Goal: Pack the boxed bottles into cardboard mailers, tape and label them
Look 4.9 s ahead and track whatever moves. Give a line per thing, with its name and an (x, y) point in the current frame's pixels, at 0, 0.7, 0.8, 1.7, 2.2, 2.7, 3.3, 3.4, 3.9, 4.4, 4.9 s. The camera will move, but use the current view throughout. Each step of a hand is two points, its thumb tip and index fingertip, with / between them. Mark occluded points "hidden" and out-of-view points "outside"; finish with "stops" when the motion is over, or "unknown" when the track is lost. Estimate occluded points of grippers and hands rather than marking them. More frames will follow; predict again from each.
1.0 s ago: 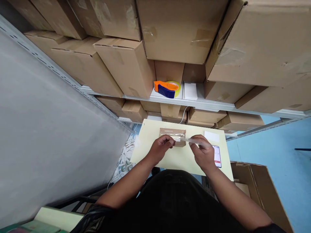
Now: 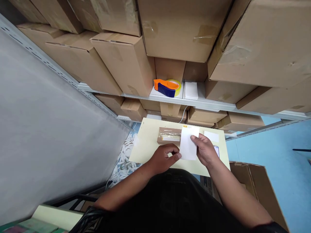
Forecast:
white shipping label: (189, 142) (189, 155) (190, 156) (193, 160) (192, 161) (192, 163) (181, 148) (179, 152) (173, 143) (168, 138) (163, 137)
left hand: (182, 154)/(179, 158) (176, 136)/(176, 140) (176, 138)/(177, 141) (177, 148)/(177, 150) (174, 150)/(175, 151) (174, 153)/(174, 154) (177, 149)/(176, 152) (177, 150)/(177, 152) (162, 150)/(162, 152) unknown
right hand: (194, 135)/(189, 135) (187, 144)/(184, 144) (187, 145)/(185, 146) (189, 149)/(187, 151) (188, 151)/(186, 153) (187, 153)/(186, 155) (182, 152)/(182, 151) (180, 152)/(180, 152) (182, 140)/(181, 143) (173, 135)/(174, 137) (172, 139)/(172, 141)

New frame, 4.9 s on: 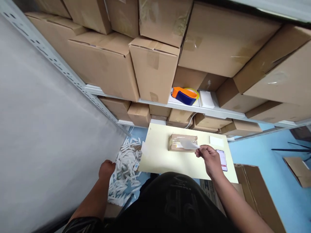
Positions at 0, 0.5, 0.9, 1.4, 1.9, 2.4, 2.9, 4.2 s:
white shipping label: (189, 144) (182, 148) (187, 143) (184, 142) (182, 142) (193, 140) (230, 141) outside
taped cardboard mailer: (182, 143) (182, 143) (182, 143) (182, 143) (182, 142) (192, 139) (229, 140) outside
left hand: (115, 164)/(112, 164) (165, 142)/(165, 147) (182, 141)/(179, 144) (180, 140)/(178, 145) (177, 141)/(172, 139) (190, 137)/(184, 135) (224, 134)/(219, 130) (305, 191)/(293, 189)
right hand: (200, 147)/(199, 149) (198, 151)/(197, 152) (202, 146)/(200, 148) (195, 142)/(195, 146) (193, 143)/(195, 143) (213, 139)/(206, 140) (260, 151)/(242, 148) outside

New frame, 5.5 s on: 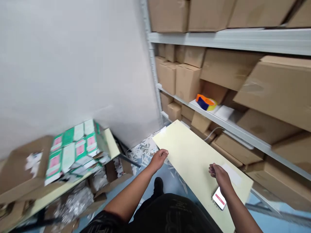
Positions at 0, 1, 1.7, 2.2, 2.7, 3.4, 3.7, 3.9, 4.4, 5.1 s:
green and pink bottle box: (92, 144) (92, 144) (92, 144) (91, 148) (84, 146) (71, 144) (70, 146) (86, 145) (141, 137) (175, 135)
left hand: (167, 152)/(168, 154) (38, 198)/(48, 193) (60, 163)/(64, 162) (66, 163)/(69, 161) (64, 165)/(69, 162) (55, 155)/(67, 152) (64, 152)/(72, 146) (74, 151)/(85, 146) (121, 130)/(131, 135) (170, 135)/(175, 125)
right hand: (212, 163)/(209, 166) (99, 164)/(107, 165) (91, 149)/(98, 150) (90, 151)/(96, 149) unknown

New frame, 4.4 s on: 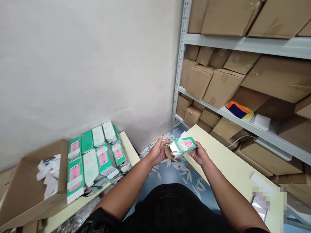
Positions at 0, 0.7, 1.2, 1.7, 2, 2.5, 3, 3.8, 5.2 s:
green and pink bottle box: (183, 146) (210, 143) (210, 143) (211, 142) (211, 142) (211, 142) (211, 142) (210, 140) hidden
mint green bottle: hidden hidden hidden hidden hidden hidden (211, 142) (212, 139) (225, 128)
left hand: (165, 138)/(173, 143) (207, 142)/(210, 132) (203, 143)/(214, 141) (209, 141)/(212, 139) (206, 140)/(211, 138) (205, 140)/(209, 141) (205, 146)/(212, 139) (206, 147)/(212, 139) (216, 127)/(223, 136)
right hand: (192, 142)/(189, 141) (209, 152)/(209, 153) (210, 149)/(209, 149) (211, 144)/(214, 147) (208, 144)/(212, 146) (215, 148)/(217, 147) (208, 146)/(211, 145) (211, 141)/(215, 140) (237, 124)/(229, 125)

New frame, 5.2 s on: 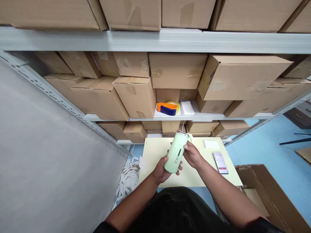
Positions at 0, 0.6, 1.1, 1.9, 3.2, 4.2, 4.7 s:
mint green bottle: (176, 152) (177, 147) (176, 147) (179, 154) (178, 153) (176, 159) hidden
left hand: (168, 156)/(179, 156) (172, 156)/(175, 150) (175, 157)/(174, 150) (175, 162)/(180, 155) (167, 161)/(167, 157) (173, 163)/(174, 160) (174, 165)/(175, 156)
right hand: (183, 144)/(176, 143) (178, 140)/(179, 135) (177, 137)/(178, 135) (187, 137)/(181, 133) (180, 150)/(184, 141) (183, 165)/(179, 160) (180, 164)/(179, 161)

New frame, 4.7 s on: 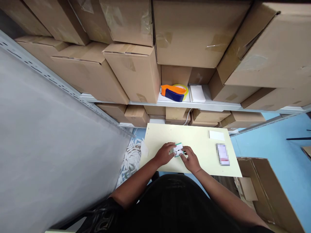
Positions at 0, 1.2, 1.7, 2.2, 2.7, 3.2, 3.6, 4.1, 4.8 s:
green and pink bottle box: (178, 150) (177, 149) (156, 130) stops
left hand: (174, 154)/(177, 145) (177, 160)/(172, 146) (155, 138)/(154, 128) (150, 147)/(150, 144) (161, 182)/(160, 178) outside outside outside (152, 209)/(151, 202)
right hand: (181, 154)/(181, 150) (178, 157)/(176, 149) (157, 140)/(158, 133) unknown

